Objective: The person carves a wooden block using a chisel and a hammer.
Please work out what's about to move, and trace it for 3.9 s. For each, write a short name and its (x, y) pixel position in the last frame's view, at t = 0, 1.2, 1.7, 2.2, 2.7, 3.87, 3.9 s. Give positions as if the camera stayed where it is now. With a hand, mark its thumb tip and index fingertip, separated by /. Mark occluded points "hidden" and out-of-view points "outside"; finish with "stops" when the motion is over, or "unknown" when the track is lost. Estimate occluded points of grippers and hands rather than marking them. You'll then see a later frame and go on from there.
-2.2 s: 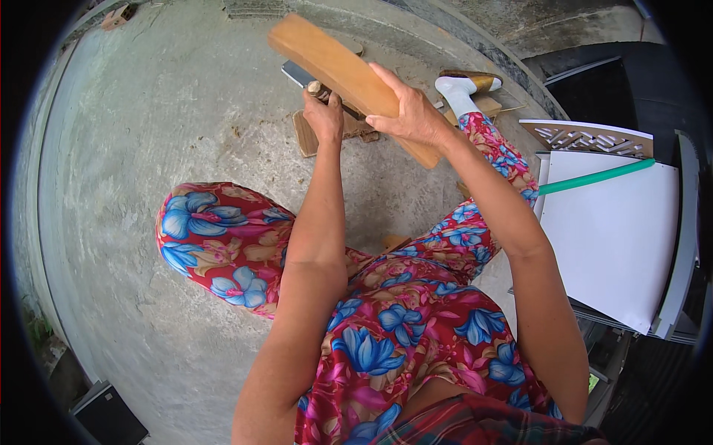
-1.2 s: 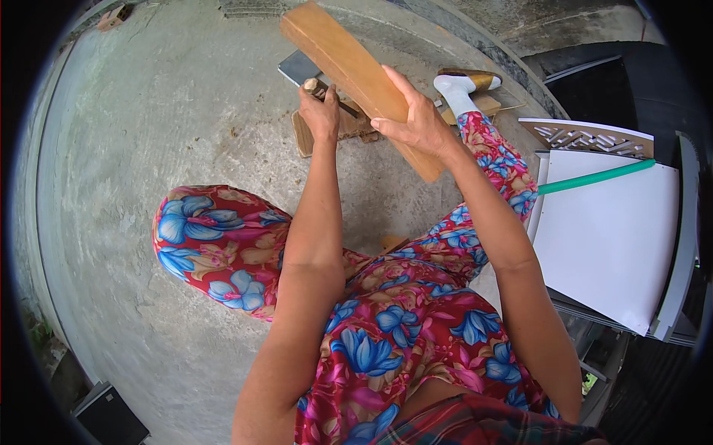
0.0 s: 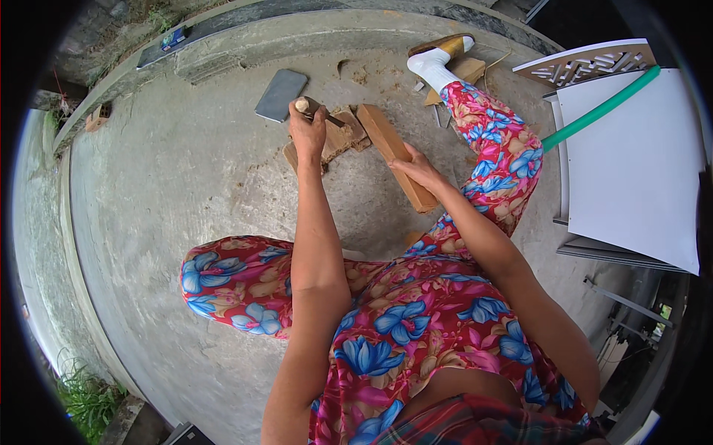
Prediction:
long wooden bar mallet: (396, 156) (389, 164) (392, 152) (331, 72) (339, 84) (339, 77) (340, 72)
wood-handled chisel: (317, 113) (313, 106) (310, 97) (314, 96) (319, 106) (324, 104) (325, 101)
flat carved wooden block: (330, 139) (325, 140) (326, 137) (320, 149) stops
left hand: (320, 107)/(305, 104) (316, 93)/(298, 91) (308, 75)/(289, 77) (313, 74)/(296, 74) (313, 80)/(297, 80) (321, 82)/(306, 78) (321, 81)/(306, 78)
right hand: (389, 163)/(399, 143) (382, 174)/(389, 152) (386, 164)/(400, 139) (321, 78)/(336, 30) (332, 101)/(341, 59) (337, 97)/(346, 51) (335, 92)/(344, 45)

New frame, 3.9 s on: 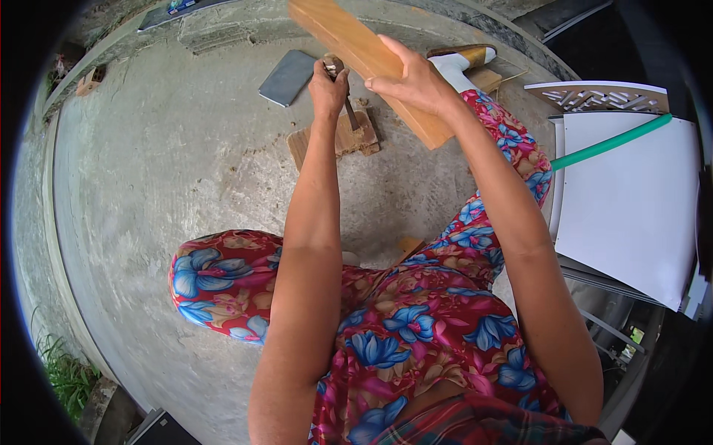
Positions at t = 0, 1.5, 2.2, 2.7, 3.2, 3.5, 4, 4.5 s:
long wooden bar mallet: (375, 65) (450, 138) (456, 145) (462, 147) (466, 162) (464, 164) (463, 167) (469, 160)
wood-handled chisel: (344, 92) (392, 128) stops
left hand: (344, 71)/(328, 65) (420, 124)/(419, 112) (424, 134)/(426, 122) (426, 134)/(428, 115) (424, 126)/(428, 112) (424, 130)/(432, 118) (430, 134)/(436, 122) (431, 136)/(441, 120)
right hand: (369, 85)/(383, 38) (442, 165)/(456, 133) (450, 171)/(469, 140) (450, 178)/(471, 146) (446, 185)/(477, 163) (445, 182)/(472, 163) (451, 179)/(472, 161) (453, 183)/(478, 158)

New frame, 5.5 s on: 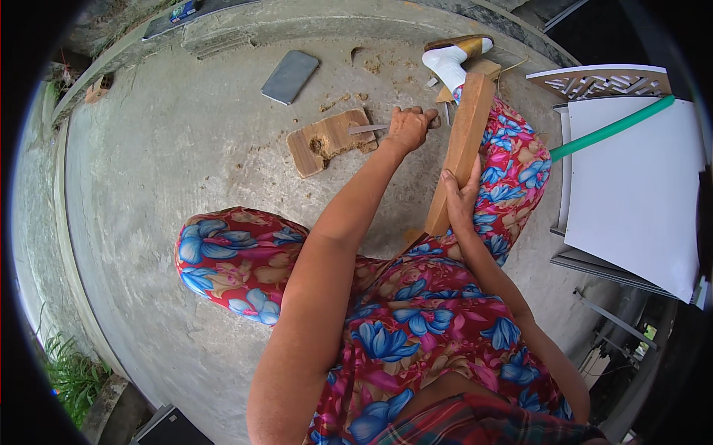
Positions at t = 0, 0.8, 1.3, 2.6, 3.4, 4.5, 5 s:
long wooden bar mallet: (463, 151) (448, 160) (472, 151) (454, 152) (446, 149) (435, 128) (458, 90)
wood-handled chisel: (390, 126) (385, 125) (400, 123) (391, 121) (368, 88) (367, 146) (382, 149)
left hand: (424, 127)/(434, 117) (420, 126)/(428, 116) (435, 128)/(444, 110) (427, 121)/(433, 109) (380, 92)/(369, 75) (377, 149)/(370, 130) (385, 155)/(385, 136)
right hand: (444, 171)/(473, 152) (435, 179)/(457, 159) (453, 173)/(478, 154) (442, 170)/(465, 151) (438, 159)/(445, 146) (429, 143)/(438, 125) (441, 141)/(464, 102)

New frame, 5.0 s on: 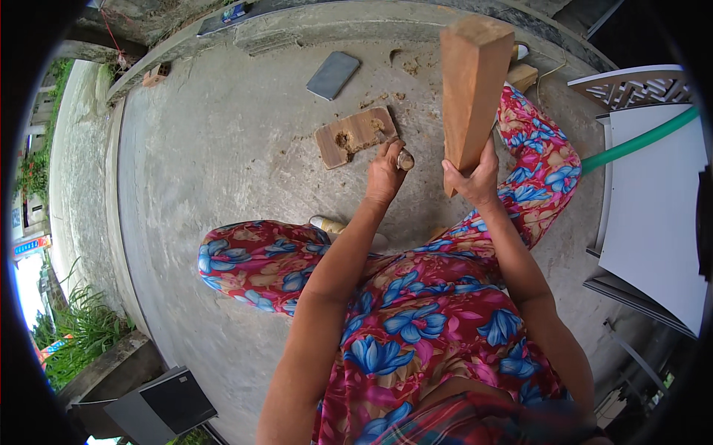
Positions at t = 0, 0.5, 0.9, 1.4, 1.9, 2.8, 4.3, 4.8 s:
long wooden bar mallet: (470, 102) (412, 160) (414, 175) (435, 122) (434, 121) (418, 119) (308, 111) (318, 128)
wood-handled chisel: (399, 155) (393, 148) (387, 142) (393, 146) (388, 143) (384, 136) (333, 125) (330, 125)
left hand: (403, 160)/(402, 142) (405, 153)/(402, 143) (410, 161)/(407, 147) (401, 159)/(402, 142) (397, 153)/(394, 136) (394, 149)/(394, 132) (333, 120)/(321, 123) (326, 120)/(311, 125)
right hand: (447, 162)/(476, 117) (449, 184)/(440, 149) (452, 191)/(438, 157) (449, 168)/(454, 133) (445, 167)/(453, 133) (436, 165)/(442, 136) (339, 132)/(323, 89) (337, 140)/(322, 106)

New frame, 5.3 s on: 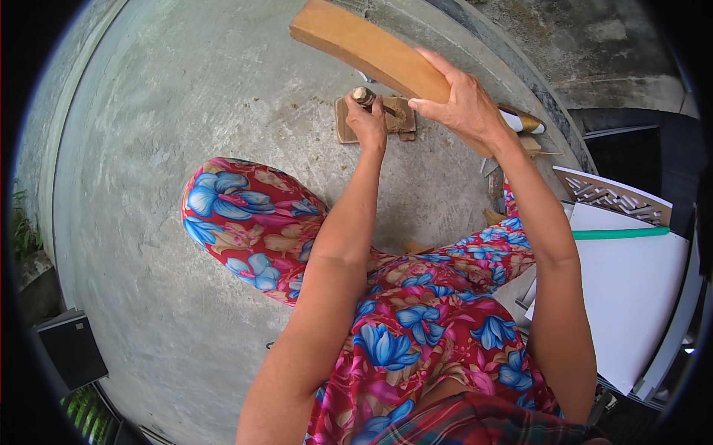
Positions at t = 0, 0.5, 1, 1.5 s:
long wooden bar mallet: (399, 68) (400, 89) (419, 72) (424, 79)
right hand: (414, 106)/(417, 57) (411, 119)/(414, 77) (425, 103)/(440, 60) (428, 109)/(440, 69)

